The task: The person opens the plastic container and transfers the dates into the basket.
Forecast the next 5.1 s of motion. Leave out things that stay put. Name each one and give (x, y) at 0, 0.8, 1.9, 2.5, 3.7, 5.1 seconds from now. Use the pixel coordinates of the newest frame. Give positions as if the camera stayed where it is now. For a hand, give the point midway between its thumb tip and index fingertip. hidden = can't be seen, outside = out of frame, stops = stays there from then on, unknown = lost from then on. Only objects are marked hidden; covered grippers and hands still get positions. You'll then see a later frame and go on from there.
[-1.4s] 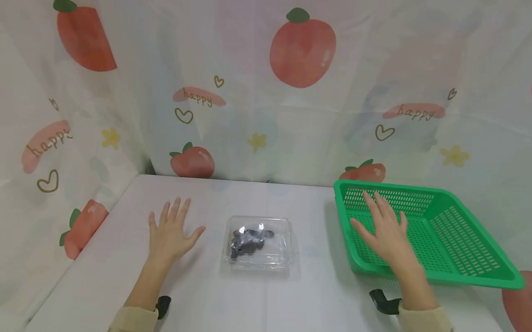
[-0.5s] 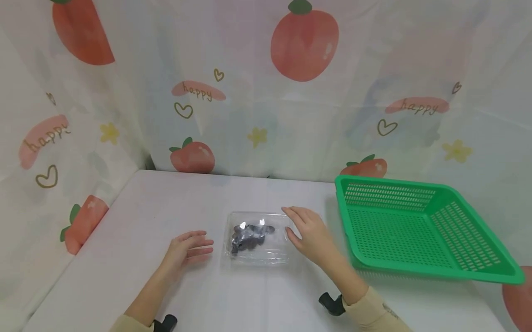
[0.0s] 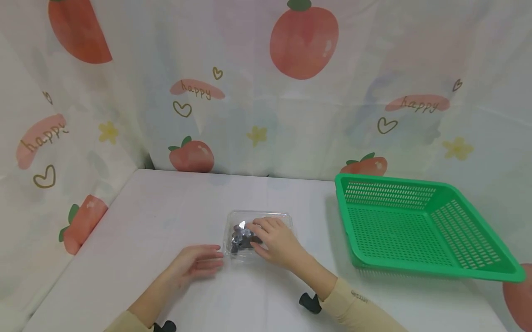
left hand: (228, 248) (234, 250) (239, 256) (240, 253) stops
right hand: (259, 234) (237, 250) (237, 250) (238, 248) (250, 217) (280, 172)

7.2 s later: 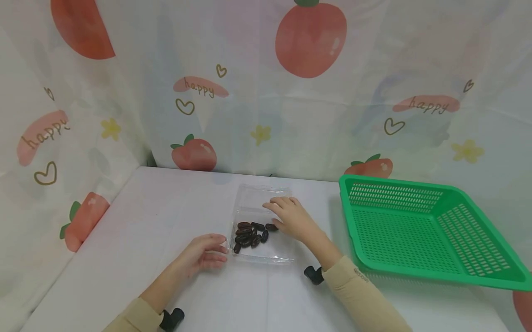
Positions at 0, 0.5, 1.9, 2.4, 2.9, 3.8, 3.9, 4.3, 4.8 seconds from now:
dark brown date: (264, 236) (264, 236) (265, 238) (263, 231) (271, 223) (335, 215) (343, 214) (366, 215) (368, 222)
right hand: (278, 212) (275, 228) (276, 234) (277, 228) (285, 222) (347, 216) (354, 215) (375, 217) (378, 224)

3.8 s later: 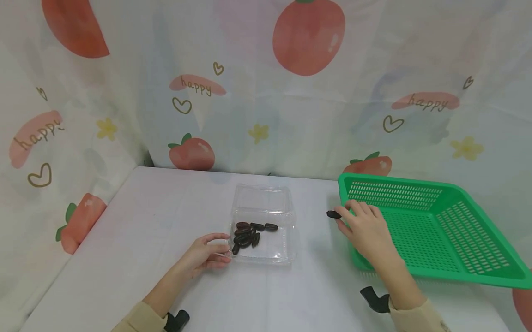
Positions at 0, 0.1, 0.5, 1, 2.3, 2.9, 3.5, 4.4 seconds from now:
dark brown date: (333, 215) (342, 214) (365, 215) (367, 221) (365, 237) (368, 251) stops
right hand: (346, 215) (353, 214) (374, 216) (377, 223) (371, 238) (368, 213) (320, 212) (271, 233)

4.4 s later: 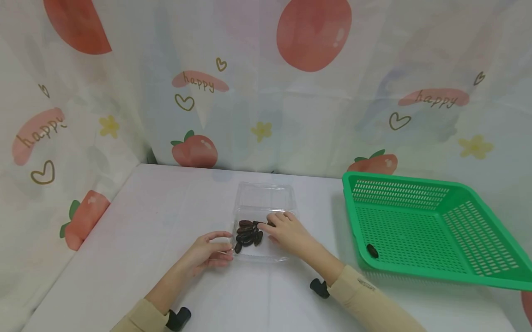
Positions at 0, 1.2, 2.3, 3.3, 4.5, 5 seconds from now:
dark brown date: (258, 238) (260, 240) (267, 225) (333, 218) (371, 231) (370, 237)
right hand: (274, 231) (272, 239) (284, 223) (345, 220) (382, 233) (380, 238)

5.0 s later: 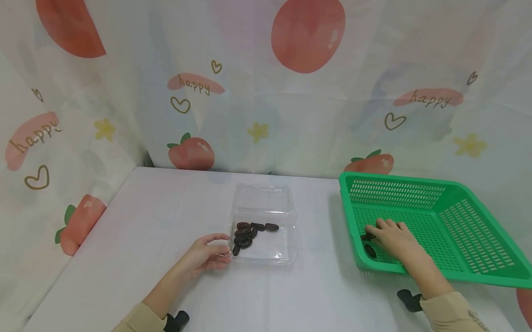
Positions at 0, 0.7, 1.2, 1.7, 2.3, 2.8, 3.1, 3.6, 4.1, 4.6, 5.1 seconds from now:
dark brown date: (272, 227) (272, 227) (272, 227) (272, 227) (272, 227) (271, 227) (271, 227) (270, 229) (269, 227) (266, 221) (283, 212)
right hand: (377, 238) (377, 227) (359, 212) (312, 214) (285, 223) (284, 227) (285, 229) (281, 231) (282, 229) (279, 223) (296, 215)

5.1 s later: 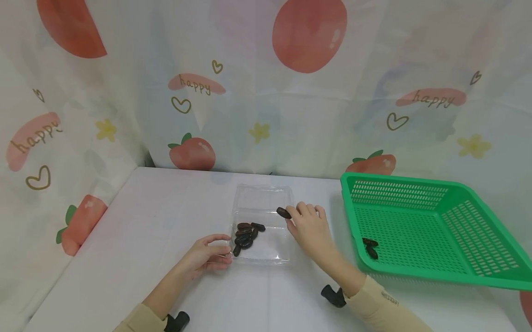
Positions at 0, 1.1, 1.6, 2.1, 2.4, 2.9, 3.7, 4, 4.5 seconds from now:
dark brown date: (284, 213) (374, 212) (379, 218) (379, 226) (377, 229) (365, 236) stops
right hand: (297, 216) (384, 217) (390, 220) (388, 227) (388, 229) (387, 231) (360, 211) (326, 215) (288, 226)

